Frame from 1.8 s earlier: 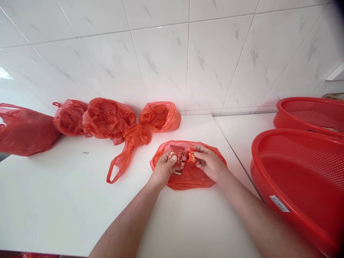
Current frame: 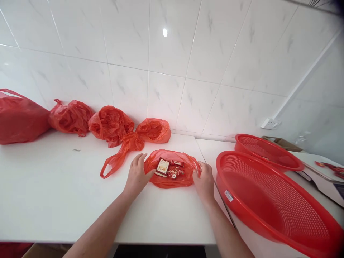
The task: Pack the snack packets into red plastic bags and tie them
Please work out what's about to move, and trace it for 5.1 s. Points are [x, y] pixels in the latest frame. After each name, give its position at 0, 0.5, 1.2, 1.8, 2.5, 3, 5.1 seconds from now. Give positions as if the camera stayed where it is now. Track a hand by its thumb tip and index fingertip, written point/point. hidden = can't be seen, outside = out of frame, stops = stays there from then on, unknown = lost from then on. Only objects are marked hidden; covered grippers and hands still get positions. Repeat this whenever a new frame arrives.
red plastic bag: [172, 171] [171, 170] [171, 171] [175, 165] [171, 159] [169, 158] [177, 167]
left hand: [153, 169]/[149, 154] [150, 170]/[143, 156] [151, 172]/[148, 159] [152, 151]/[152, 149] [143, 129]/[139, 118] [158, 159]/[157, 149] [178, 161]/[174, 150]
right hand: [196, 170]/[197, 162] [195, 172]/[196, 173] [194, 171]/[197, 174] [201, 154]/[202, 159] [204, 136]/[206, 131] [182, 154]/[186, 141] [177, 156]/[179, 159]

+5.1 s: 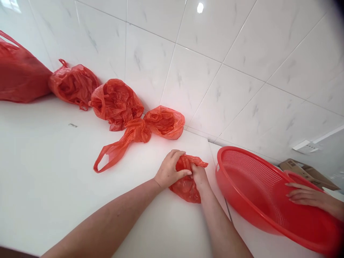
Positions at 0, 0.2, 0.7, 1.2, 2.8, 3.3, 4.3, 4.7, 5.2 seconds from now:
red plastic bag: [187, 181] [184, 181] [184, 179] [185, 178] [180, 169] [181, 170] [51, 139] stops
red plastic bag: [126, 140] [126, 140] [126, 140] [126, 140] [126, 140] [126, 140] [126, 140] [160, 168] [168, 162]
left hand: [189, 171]/[186, 154] [181, 161]/[181, 163] [178, 159]/[178, 162] [180, 166]/[180, 168] unknown
right hand: [188, 162]/[189, 167] [188, 162]/[186, 165] [186, 166]/[184, 156] [191, 164]/[188, 163] [179, 170]/[179, 165] [190, 162]/[187, 157] [186, 164]/[183, 163] [180, 165]/[181, 156] [193, 166]/[192, 164]

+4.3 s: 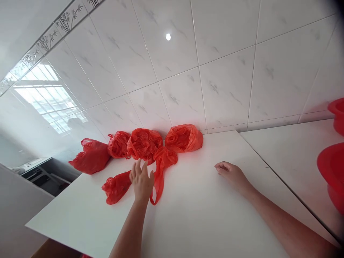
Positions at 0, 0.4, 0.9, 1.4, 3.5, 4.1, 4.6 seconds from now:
red plastic bag: [162, 166] [193, 182] [197, 174] [211, 191] [204, 182] [218, 182] [217, 190]
left hand: [151, 172]/[147, 163] [188, 187]/[184, 167] [180, 184]/[182, 177] [202, 192]/[204, 172] [184, 186]/[189, 169] [195, 205]/[205, 185] unknown
right hand: [218, 169]/[216, 169] [209, 173]/[209, 163] [226, 168]/[224, 167] [222, 163]/[222, 163] [246, 211]/[239, 209] [232, 203]/[226, 210] [218, 176]/[232, 184]

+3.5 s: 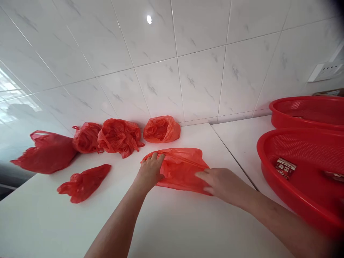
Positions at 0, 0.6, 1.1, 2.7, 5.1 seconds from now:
red plastic bag: [178, 169] [189, 167] [188, 175] [181, 160] [186, 161]
left hand: [159, 174]/[165, 158] [168, 189]/[178, 171] unknown
right hand: [208, 186]/[203, 186] [197, 181]/[192, 188] [190, 162]/[201, 167] [195, 180]/[195, 175] [290, 145]/[302, 143]

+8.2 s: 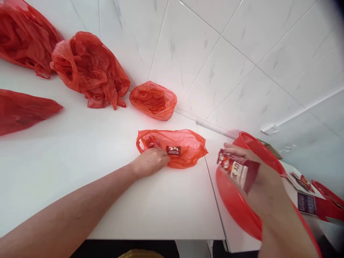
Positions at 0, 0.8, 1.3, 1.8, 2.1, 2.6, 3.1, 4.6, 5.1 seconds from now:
red plastic bag: [175, 148] [172, 154] [174, 151] [174, 152] [176, 152] [180, 158] [194, 131] [170, 142] [177, 143]
small dark brown snack packet: [174, 150] [174, 150] [174, 150] [174, 150] [174, 150] [180, 157] hidden hidden hidden
long red and white snack packet: [238, 169] [171, 146] [173, 144] [173, 146] [179, 145] [184, 151] hidden hidden hidden
small orange snack packet: hidden [179, 153] [171, 151] [171, 151] [171, 151] [173, 153] hidden hidden hidden
left hand: [165, 161]/[164, 166] [162, 163]/[163, 168] [161, 161]/[164, 162] [157, 149]/[162, 145] [151, 141]/[147, 124] [149, 135]/[145, 129] [184, 58]/[183, 52] [149, 131]/[150, 135] [158, 122]/[159, 124]
right hand: [228, 165]/[225, 149] [182, 145]/[181, 141] [183, 145]/[180, 145] [187, 145]/[184, 142] [195, 146]/[190, 145] [202, 154]/[198, 152] [206, 142]/[216, 124] [196, 145]/[199, 129] [201, 124]/[196, 125]

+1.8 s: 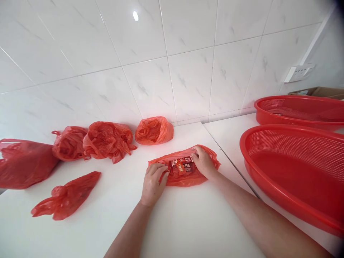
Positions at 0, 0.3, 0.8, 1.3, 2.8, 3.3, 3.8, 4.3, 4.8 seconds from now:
red plastic bag: [184, 167] [184, 167] [188, 172] [172, 148] [169, 164] [180, 159] [179, 172] [179, 173] [180, 178]
left hand: [166, 173]/[168, 168] [160, 168]/[149, 156] [154, 165]/[151, 161] [126, 116]/[125, 112] [147, 165]/[151, 166] [158, 149]/[161, 150] [162, 162]/[162, 150] [162, 156]/[165, 155] [172, 160]/[168, 156]
right hand: [193, 154]/[191, 152] [199, 152]/[195, 153] [205, 158]/[202, 158] [196, 147]/[196, 127] [189, 155]/[191, 136] [189, 132]/[186, 135] [190, 139]/[186, 149] [182, 146]/[183, 151] [171, 157]/[172, 160]

